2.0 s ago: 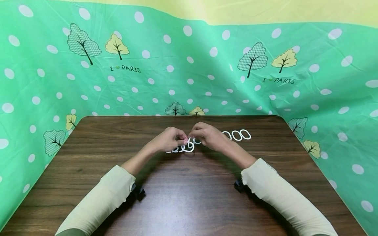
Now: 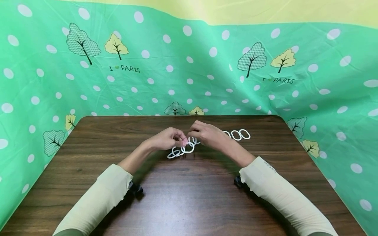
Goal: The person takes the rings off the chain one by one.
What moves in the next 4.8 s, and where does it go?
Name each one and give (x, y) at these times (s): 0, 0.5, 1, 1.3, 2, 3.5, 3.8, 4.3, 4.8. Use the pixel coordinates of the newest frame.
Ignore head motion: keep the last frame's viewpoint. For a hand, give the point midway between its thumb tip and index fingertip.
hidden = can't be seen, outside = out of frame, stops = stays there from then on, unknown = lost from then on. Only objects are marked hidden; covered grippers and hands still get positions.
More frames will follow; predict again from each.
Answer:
right hand: (200, 135) (197, 133) (194, 136) (192, 136) (192, 135) (199, 143) (197, 146) stops

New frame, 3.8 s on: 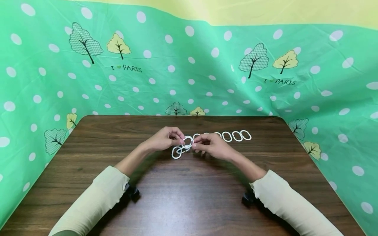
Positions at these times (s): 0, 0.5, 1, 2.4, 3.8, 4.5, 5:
white oval plastic ring: (187, 142) (188, 143) (188, 143) (189, 148) (191, 148) (193, 147) (199, 148)
right hand: (198, 147) (197, 147) (197, 147) (198, 148) (199, 146) (201, 146) (207, 147)

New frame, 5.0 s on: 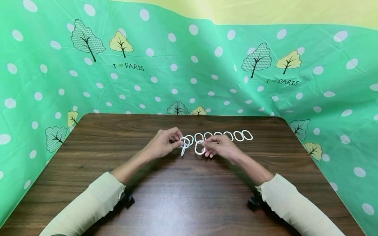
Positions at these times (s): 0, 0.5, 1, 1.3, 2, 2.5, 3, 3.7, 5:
white oval plastic ring: (200, 147) (206, 151) (208, 151) (208, 152) (208, 152) hidden hidden hidden hidden
white oval plastic ring: (184, 149) (184, 151) (184, 150) (184, 150) (184, 149) (186, 148) (187, 147) (188, 147) (192, 146)
right hand: (208, 146) (213, 151) (218, 151) (218, 150) (207, 150) (197, 151) (193, 150) (192, 152) (200, 150)

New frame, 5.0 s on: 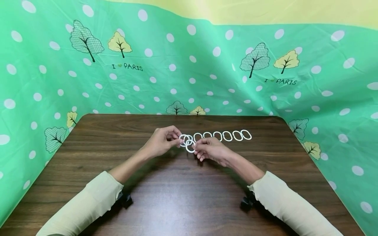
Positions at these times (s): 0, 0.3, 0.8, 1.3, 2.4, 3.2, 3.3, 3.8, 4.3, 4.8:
white oval plastic ring: (184, 140) (185, 141) (185, 142) (186, 142) (186, 143) (180, 146) (178, 147) (178, 151) stops
left hand: (187, 140) (188, 142) (188, 143) (188, 144) (189, 144) (184, 146) (183, 147) (181, 151) (181, 151) (179, 148)
right hand: (199, 149) (200, 147) (201, 146) (202, 146) (203, 147) (203, 152) (204, 153) (206, 154) (205, 156) (211, 153)

